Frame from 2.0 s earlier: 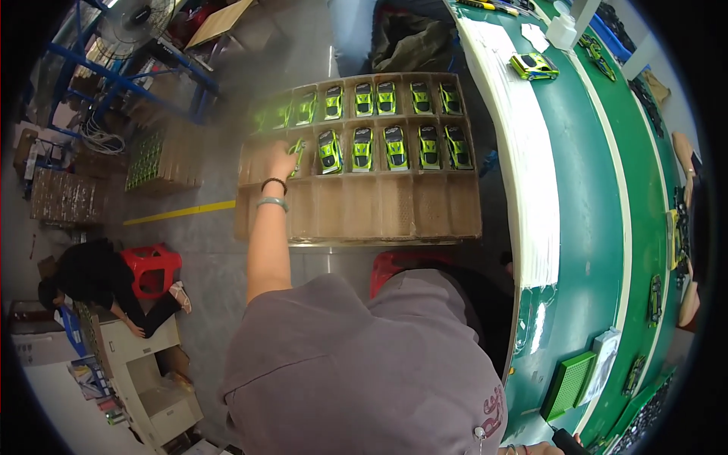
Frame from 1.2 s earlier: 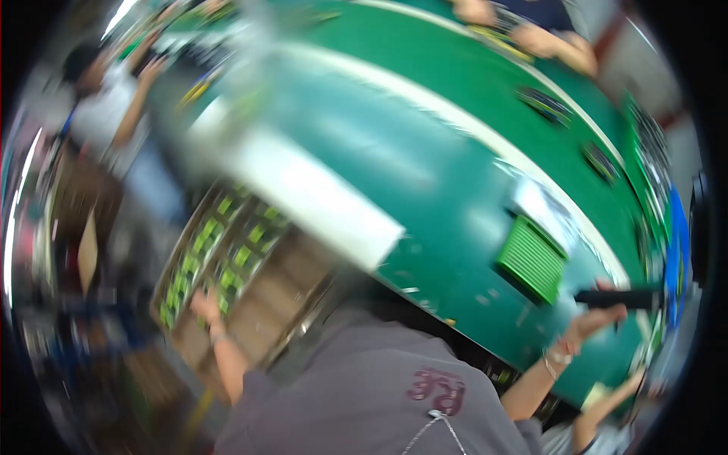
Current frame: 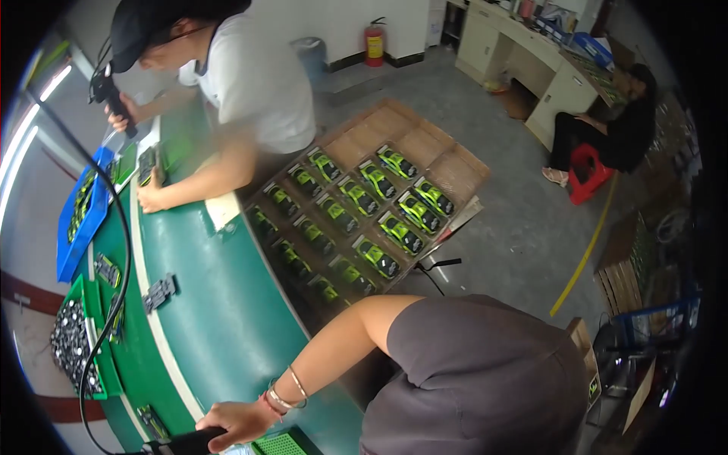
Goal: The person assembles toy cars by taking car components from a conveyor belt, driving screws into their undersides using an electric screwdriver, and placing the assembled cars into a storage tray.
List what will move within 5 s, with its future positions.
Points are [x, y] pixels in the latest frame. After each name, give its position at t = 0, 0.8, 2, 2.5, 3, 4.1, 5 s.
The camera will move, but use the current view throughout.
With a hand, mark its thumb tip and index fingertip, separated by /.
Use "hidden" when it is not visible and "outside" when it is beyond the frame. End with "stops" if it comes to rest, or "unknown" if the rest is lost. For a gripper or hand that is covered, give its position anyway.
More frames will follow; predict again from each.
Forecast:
black electric screwdriver: [182, 444] hidden [192, 403] outside outside outside outside
right hand: [213, 445]/[225, 443] outside/[220, 454] [216, 405]/[223, 414] outside outside outside outside

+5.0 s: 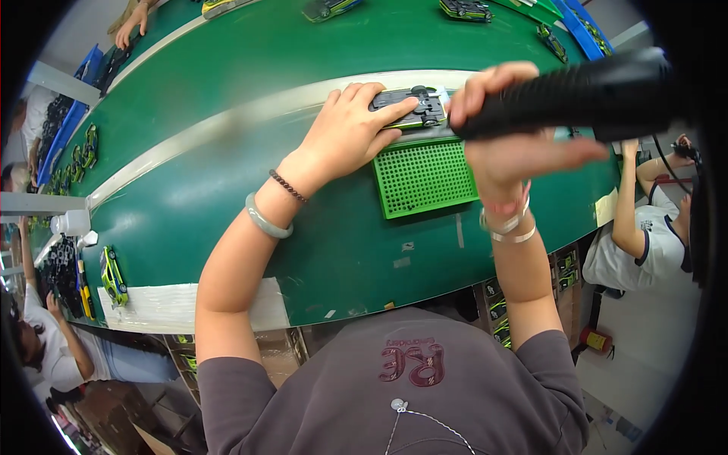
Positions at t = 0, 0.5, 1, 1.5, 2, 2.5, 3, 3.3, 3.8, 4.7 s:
black electric screwdriver: [563, 102] [500, 143] [487, 131] [496, 26] [412, 12] [357, 10] [574, 131] [561, 132] [562, 138] [540, 96]
lime green toy car: [405, 110] [405, 111] [404, 109] [387, 112] [389, 117] [404, 108] [200, 75] [237, 84] [404, 42] [275, 443]
left hand: [391, 130]/[414, 102] [397, 133]/[416, 105] [396, 132]/[416, 101] [362, 141]/[357, 97] [363, 143]/[356, 100] [355, 147]/[354, 100] [200, 74]/[195, 46] [261, 76]/[251, 56] [398, 55]/[404, 35] [272, 441]/[268, 448]
right hand: [604, 173]/[496, 81] [531, 207]/[420, 154] [502, 200]/[396, 159] [548, 94]/[398, 46] [443, 53]/[355, 62] [377, 47]/[347, 78] [585, 172]/[523, 126] [573, 168]/[521, 134] [574, 173]/[522, 137] [544, 78]/[500, 77]

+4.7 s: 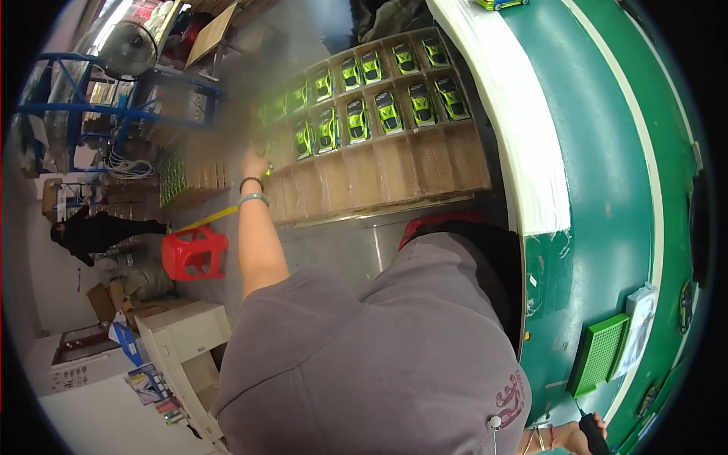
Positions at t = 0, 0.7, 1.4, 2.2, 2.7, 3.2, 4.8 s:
black electric screwdriver: [594, 435] [590, 447] [591, 449] [595, 449] [594, 451] [606, 442] hidden
left hand: [270, 156]/[258, 150] [323, 22]/[320, 15] unknown
right hand: [605, 439]/[614, 401] outside/[598, 421] outside/[595, 419] outside/[599, 414] outside/[596, 417] outside/[622, 393] unknown

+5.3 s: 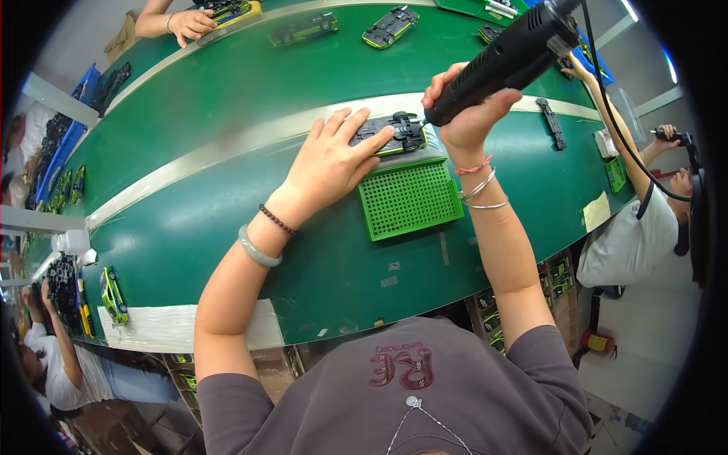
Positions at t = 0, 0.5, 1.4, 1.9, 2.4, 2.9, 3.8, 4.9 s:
black electric screwdriver: [500, 64] [471, 56] [468, 169] [459, 163] [400, 42] [349, 47] [341, 47] [552, 150]
lime green toy car: [387, 134] [387, 134] [388, 134] [386, 134] [373, 136] [377, 140] [375, 137] [307, 90]
right hand: [528, 101]/[446, 78] [499, 71]/[429, 85] [508, 221]/[399, 184] [498, 220]/[388, 183] [471, 81]/[347, 73] [398, 75]/[327, 98] [382, 62]/[325, 99] [561, 185]/[506, 156]

